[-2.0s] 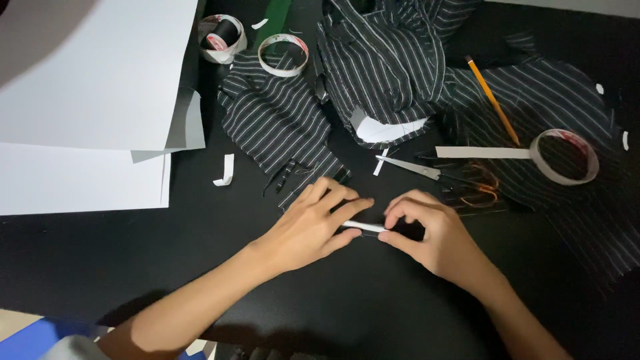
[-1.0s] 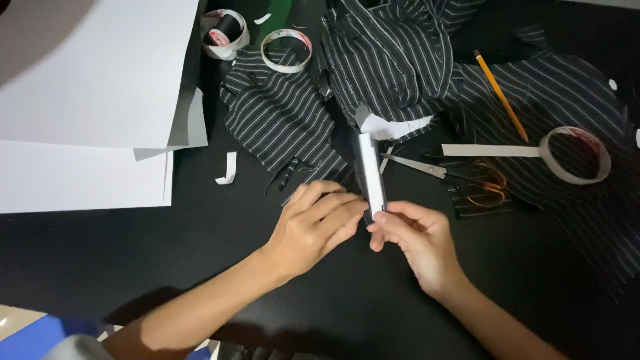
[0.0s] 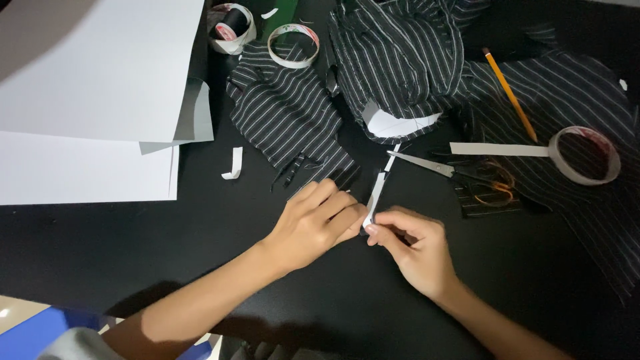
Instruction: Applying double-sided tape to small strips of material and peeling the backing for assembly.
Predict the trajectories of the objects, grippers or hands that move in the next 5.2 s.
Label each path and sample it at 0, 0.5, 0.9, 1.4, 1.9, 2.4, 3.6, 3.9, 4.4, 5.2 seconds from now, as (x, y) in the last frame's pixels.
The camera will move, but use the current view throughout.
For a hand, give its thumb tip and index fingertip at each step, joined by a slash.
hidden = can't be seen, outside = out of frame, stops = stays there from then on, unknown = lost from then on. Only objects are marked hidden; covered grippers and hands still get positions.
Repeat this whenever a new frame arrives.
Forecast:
small dark striped fabric strip: (375, 200) (375, 196) (377, 202) (360, 196) (362, 198) (373, 202) (372, 222) stops
white tape backing strip: hidden hidden hidden (360, 192) (291, 142) (276, 147) stops
left hand: (367, 207)/(358, 214) (366, 212)/(360, 214) (358, 211)/(348, 221) (360, 210)/(358, 213) (268, 127)/(269, 131) (272, 149)/(285, 151) (356, 217)/(357, 215) (357, 217)/(357, 215) (357, 217)/(362, 217) (360, 220)/(357, 219)
right hand: (371, 223)/(366, 226) (375, 223)/(367, 220) (366, 226)/(365, 230) (367, 228)/(363, 227) (391, 224)/(386, 223) (399, 218)/(403, 200) (386, 225)/(379, 210) (385, 223)/(378, 206) (387, 223)/(382, 214) (385, 226)/(378, 226)

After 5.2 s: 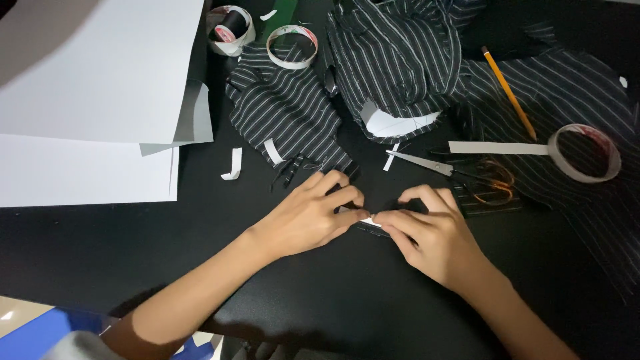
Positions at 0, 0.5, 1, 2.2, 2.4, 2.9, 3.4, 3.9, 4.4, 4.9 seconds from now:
small dark striped fabric strip: (370, 224) (370, 222) (369, 223) (384, 228) (381, 227) (382, 227) (374, 229) (363, 224) (368, 220) (368, 217)
left hand: (359, 219)/(356, 219) (357, 217)/(353, 216) (357, 220)/(360, 209) (365, 232)/(368, 225) (364, 231)/(368, 223) (366, 237)/(377, 218) (361, 231)/(368, 222) (334, 206)/(350, 200) (334, 223)/(336, 213) (356, 220)/(349, 216)
right hand: (385, 225)/(377, 225) (387, 221)/(379, 219) (386, 223)/(377, 220) (400, 225)/(397, 208) (400, 228)/(397, 218) (403, 228)/(397, 209) (395, 237)/(382, 225) (396, 239)/(383, 226) (409, 237)/(396, 219) (385, 237)/(382, 212)

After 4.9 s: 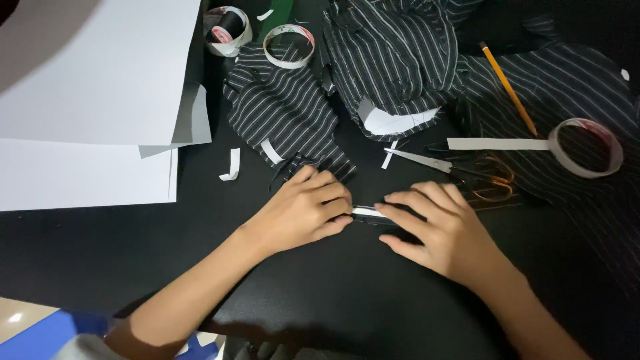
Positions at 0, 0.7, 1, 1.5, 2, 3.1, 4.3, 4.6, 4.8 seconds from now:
small dark striped fabric strip: (365, 215) (367, 213) (367, 211) (366, 210) (365, 209) (378, 203) (393, 207) stops
left hand: (353, 219)/(346, 215) (360, 211)/(347, 211) (360, 207)/(347, 212) (359, 208)/(354, 207) (357, 208)/(351, 208) (360, 207)/(353, 211) (377, 232)/(381, 219) (375, 235)/(379, 223) (374, 235)/(375, 226)
right hand: (381, 235)/(378, 210) (373, 226)/(377, 212) (376, 214)/(378, 215) (377, 208)/(376, 209) (378, 205)/(374, 207) (391, 213)/(391, 205) (408, 194)/(404, 182) (399, 207)/(402, 188) (402, 205)/(403, 184)

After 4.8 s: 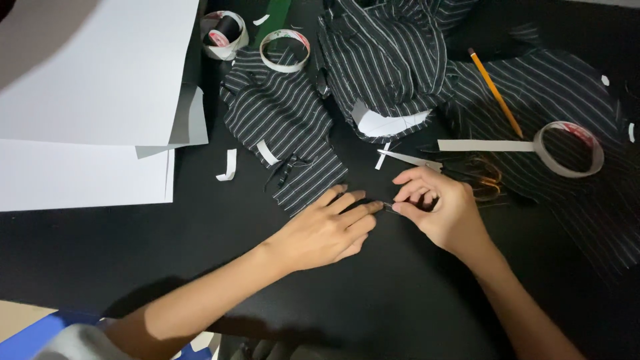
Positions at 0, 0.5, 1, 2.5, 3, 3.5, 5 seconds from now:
small dark striped fabric strip: (386, 206) (361, 197) (360, 197) (367, 206) (364, 210) (365, 207) (370, 205)
left hand: (369, 234)/(369, 225) (351, 206)/(351, 187) (356, 215)/(350, 208) (359, 208)/(352, 199) (356, 210)/(352, 209) (364, 211)/(367, 207) (370, 215)/(372, 217)
right hand: (396, 206)/(396, 185) (388, 202)/(374, 197) (387, 206)/(371, 202) (377, 213)/(372, 195) (375, 217)/(371, 209) (382, 200)/(382, 202) (418, 170)/(414, 187)

